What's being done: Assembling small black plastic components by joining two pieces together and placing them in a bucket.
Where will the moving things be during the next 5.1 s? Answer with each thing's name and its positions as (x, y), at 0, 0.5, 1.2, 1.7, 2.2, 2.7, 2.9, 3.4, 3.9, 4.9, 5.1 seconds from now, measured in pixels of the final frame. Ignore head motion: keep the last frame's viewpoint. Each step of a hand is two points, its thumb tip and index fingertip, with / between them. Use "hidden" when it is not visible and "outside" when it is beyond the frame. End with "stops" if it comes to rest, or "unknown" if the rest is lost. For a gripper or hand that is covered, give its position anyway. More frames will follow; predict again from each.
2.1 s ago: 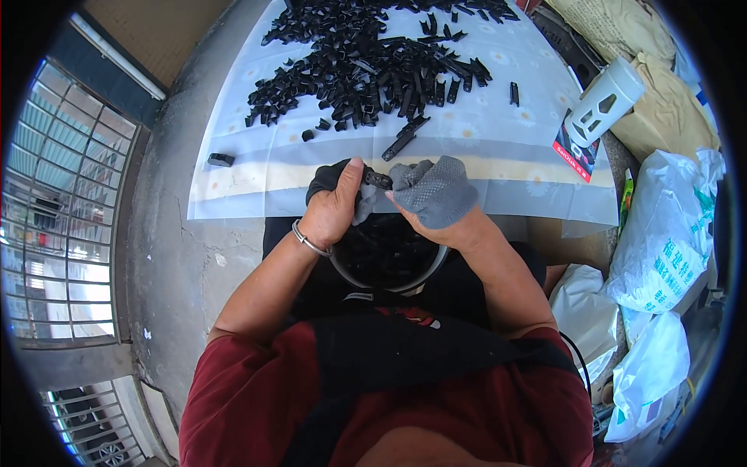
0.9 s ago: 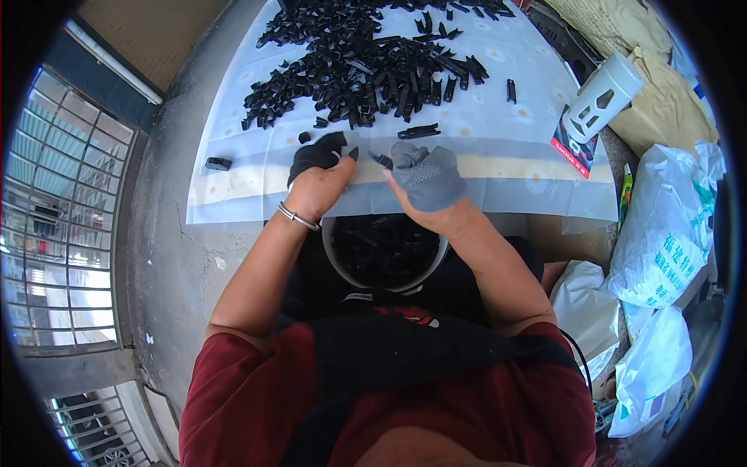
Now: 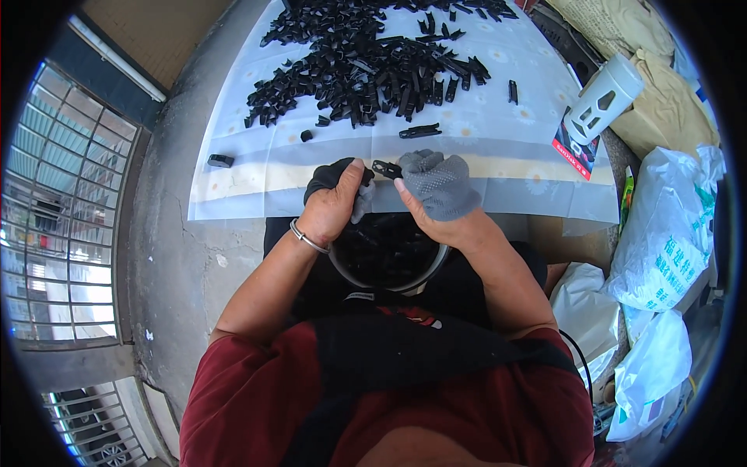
long black plastic piece: (386, 169) (373, 180) hidden hidden hidden hidden hidden hidden hidden hidden hidden
long black plastic piece: (420, 131) (420, 131) (395, 128) (377, 175) (393, 181) (372, 175) (370, 177) hidden hidden hidden hidden
small black plastic cap: (307, 135) (307, 135) (339, 158) (363, 177) (377, 177) (360, 171) (365, 173) hidden hidden hidden hidden
long black plastic piece: hidden hidden hidden hidden hidden hidden hidden hidden hidden (311, 134) (332, 143)
left hand: (357, 160)/(369, 180) (357, 163)/(361, 181) (308, 142)/(309, 130) (367, 177)/(374, 174) (379, 184)/(384, 191) (348, 156)/(361, 180) (358, 160)/(360, 181) (331, 123)/(323, 111) (332, 111)/(327, 95) (307, 127)/(317, 122) (323, 134)/(335, 146)
right hand: (397, 185)/(403, 175) (383, 200)/(391, 195) (408, 143)/(409, 136) (384, 187)/(382, 175) (385, 203)/(385, 179) (388, 192)/(390, 179) (385, 196)/(383, 188) (376, 141)/(377, 128) (373, 113)/(369, 106) (319, 146)/(321, 130) (330, 151)/(335, 137)

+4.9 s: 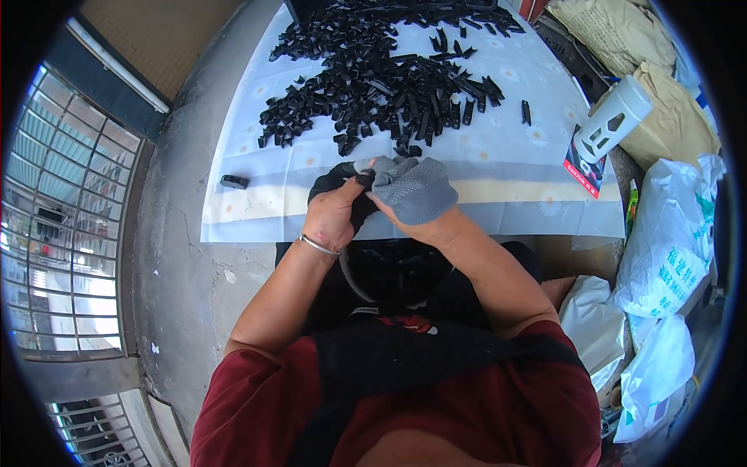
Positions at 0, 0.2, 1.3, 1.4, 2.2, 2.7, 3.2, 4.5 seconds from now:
long black plastic piece: (365, 179) (389, 191) (384, 212) (388, 213) hidden hidden hidden hidden
long black plastic piece: hidden hidden hidden hidden (428, 154) (412, 190) (390, 237) hidden
small black plastic cap: hidden hidden hidden hidden (338, 165) (352, 159) hidden hidden
left hand: (361, 171)/(369, 165) (380, 182)/(389, 192) (381, 199)/(375, 212) (377, 193)/(362, 194) (329, 162)/(331, 152) (350, 160)/(342, 140) (383, 226)/(380, 189) (364, 187)/(350, 175)
right hand: (375, 194)/(377, 176) (390, 201)/(393, 185) (397, 227)/(397, 212) (411, 207)/(412, 194) (453, 157)/(438, 145) (446, 150)/(438, 138) (398, 247)/(391, 221) (419, 173)/(418, 162)

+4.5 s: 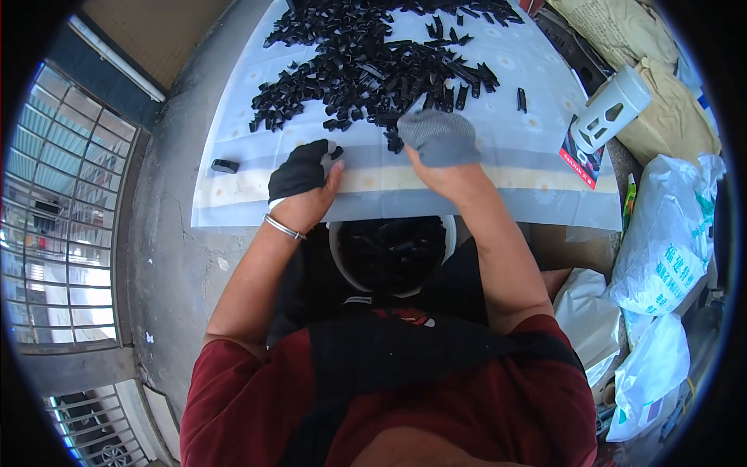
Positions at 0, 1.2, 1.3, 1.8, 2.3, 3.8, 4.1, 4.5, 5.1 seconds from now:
small black plastic cap: (336, 153) (352, 182) (358, 198) (376, 190) (370, 180) hidden hidden hidden hidden
long black plastic piece: hidden hidden (373, 203) (391, 194) (384, 183) hidden hidden hidden hidden
left hand: (340, 164)/(327, 152) (361, 189)/(359, 160) (371, 200)/(376, 166) (376, 188)/(375, 178) (360, 166)/(365, 189) (372, 132)/(370, 121) (356, 120)/(356, 112) (336, 138)/(338, 130) (405, 208)/(412, 176)
right hand: (396, 148)/(396, 138) (390, 173)/(386, 150) (382, 210)/(378, 188) (383, 208)/(385, 183) (399, 199)/(401, 184) (457, 74)/(446, 52) (458, 57)/(449, 45) (445, 106)/(431, 87) (418, 223)/(403, 197)

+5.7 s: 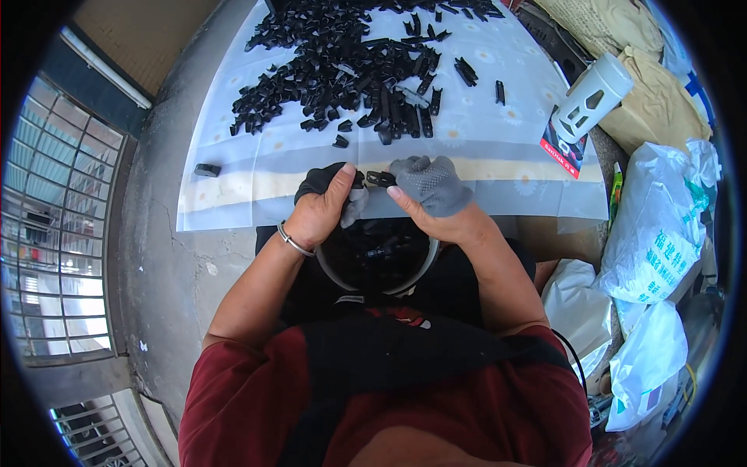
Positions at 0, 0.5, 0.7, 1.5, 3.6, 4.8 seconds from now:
left hand: (348, 164)/(357, 186) (362, 174)/(364, 193) (357, 161)/(363, 187) (369, 181)/(364, 197) (351, 175)/(365, 190) (372, 150)/(368, 139)
right hand: (391, 192)/(390, 173) (385, 200)/(390, 191) (393, 196)/(398, 182) (380, 210)/(376, 197) (371, 204)/(376, 185) (428, 130)/(431, 118)

